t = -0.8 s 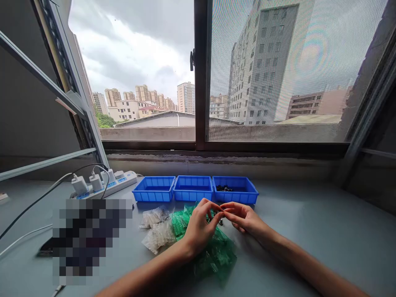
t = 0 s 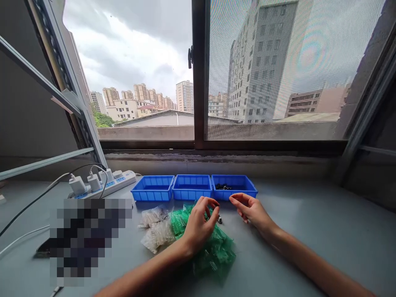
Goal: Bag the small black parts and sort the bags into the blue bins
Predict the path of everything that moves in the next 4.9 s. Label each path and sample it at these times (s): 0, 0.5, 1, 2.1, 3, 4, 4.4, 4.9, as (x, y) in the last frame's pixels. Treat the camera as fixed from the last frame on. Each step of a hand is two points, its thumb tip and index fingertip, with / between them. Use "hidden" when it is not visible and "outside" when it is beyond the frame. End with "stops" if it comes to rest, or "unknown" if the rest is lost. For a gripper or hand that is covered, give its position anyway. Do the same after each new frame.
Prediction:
small black part: (231, 199) (237, 190) (240, 188) hidden hidden hidden hidden hidden
small black part: hidden hidden hidden hidden hidden (222, 219) (222, 217) (223, 203)
right hand: (228, 197)/(229, 201) (236, 191)/(235, 191) (237, 188)/(238, 188) (239, 189)/(238, 185) (223, 215)/(222, 213) (223, 222)/(221, 222) (224, 218)/(222, 220) (223, 206)/(220, 204)

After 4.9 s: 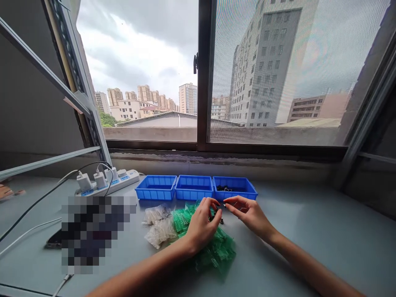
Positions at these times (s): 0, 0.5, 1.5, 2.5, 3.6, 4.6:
small black part: hidden hidden hidden hidden (223, 221) (223, 212)
left hand: (220, 210)/(220, 208) (224, 208)/(222, 214) (223, 208)/(219, 217) (226, 209)/(229, 215) (223, 211)/(224, 225) (224, 216)/(227, 223)
right hand: (224, 206)/(221, 205) (223, 209)/(220, 205) (219, 216)/(216, 209) (238, 190)/(236, 186) (221, 224)/(219, 228) (221, 212)/(218, 212)

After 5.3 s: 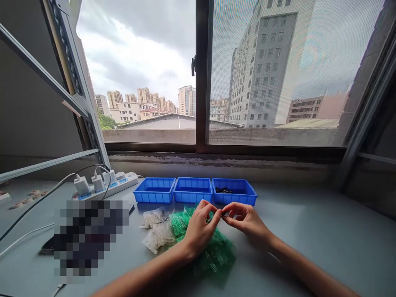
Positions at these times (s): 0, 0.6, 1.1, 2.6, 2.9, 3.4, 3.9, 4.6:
small black part: (222, 213) (222, 210) (226, 206) hidden hidden hidden hidden hidden
left hand: (220, 210)/(220, 220) (220, 210)/(220, 212) (219, 211)/(222, 203) (219, 211)/(221, 222) stops
right hand: (218, 220)/(220, 218) (221, 215)/(221, 211) (225, 205)/(223, 206) (220, 228)/(213, 225) (222, 225)/(218, 225) (225, 224)/(221, 222) stops

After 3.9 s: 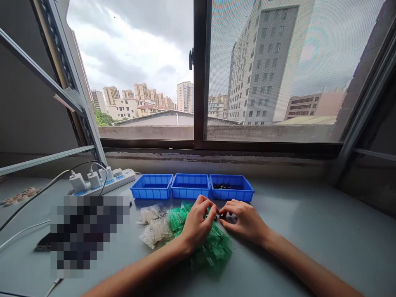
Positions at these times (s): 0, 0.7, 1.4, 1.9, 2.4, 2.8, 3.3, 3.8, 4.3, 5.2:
small black part: (220, 216) (220, 215) (219, 206) (218, 207) (217, 213) (220, 208) (225, 198) hidden hidden hidden
small black part: hidden hidden hidden hidden hidden hidden hidden hidden (217, 218) (219, 208)
left hand: (215, 205)/(218, 216) (216, 206)/(217, 217) (219, 214)/(220, 208) (219, 212)/(219, 211) (221, 218)/(223, 220) (219, 212)/(220, 211) (221, 217)/(222, 214) (218, 211)/(223, 223) (212, 204)/(211, 197) (218, 208)/(220, 210)
right hand: (222, 219)/(219, 219) (221, 217)/(217, 217) (219, 210)/(216, 204) (217, 209)/(216, 207) (216, 214)/(216, 215) (219, 211)/(216, 209) (224, 200)/(223, 201) (237, 188)/(236, 187) (219, 220)/(210, 214) (219, 212)/(217, 207)

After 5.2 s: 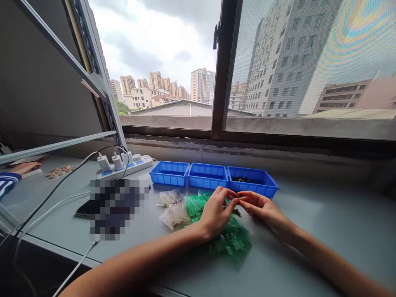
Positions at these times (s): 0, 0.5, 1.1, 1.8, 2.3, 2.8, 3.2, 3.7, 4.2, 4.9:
small black part: (238, 198) (238, 200) (243, 192) hidden hidden hidden hidden hidden hidden hidden
small black part: hidden hidden hidden hidden hidden (237, 211) (241, 203) (241, 201) (239, 197) (251, 188)
left hand: (237, 198)/(239, 201) (242, 201)/(236, 204) (234, 202)/(234, 195) (229, 203)/(233, 192) (232, 203)/(235, 195) (233, 204)/(237, 199) (240, 206)/(238, 202) (244, 207)/(238, 203) (238, 200)/(240, 199) (244, 207)/(245, 210)
right hand: (240, 202)/(235, 197) (240, 200)/(233, 198) (246, 192)/(239, 193) (251, 185)/(247, 178) (240, 211)/(232, 212) (237, 212)/(233, 210) (242, 197)/(238, 204) (242, 196)/(239, 203) (239, 199)/(237, 197) (251, 186)/(245, 189)

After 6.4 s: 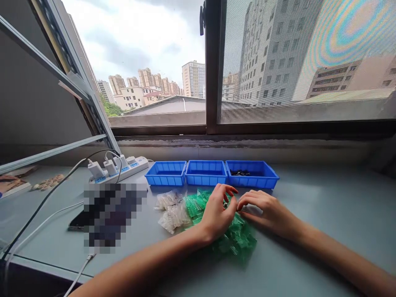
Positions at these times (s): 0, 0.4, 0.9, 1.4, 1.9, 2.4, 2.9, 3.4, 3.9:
small black part: hidden hidden (239, 204) (242, 204) (244, 200) (247, 200) (244, 195) (242, 200) (244, 198)
left hand: (235, 198)/(239, 196) (235, 198)/(239, 196) (234, 198)/(239, 197) (242, 195)/(239, 213) (245, 197)/(244, 210) (250, 203)/(247, 206) (244, 198)/(243, 203) (240, 196)/(239, 205) (237, 194)/(239, 200)
right hand: (239, 211)/(239, 213) (239, 212)/(234, 211) (236, 209)/(235, 205) (241, 207)/(239, 200) (245, 202)/(240, 194) (248, 202)/(239, 192) (246, 199)/(240, 192) (242, 204)/(236, 197) (245, 194)/(243, 195)

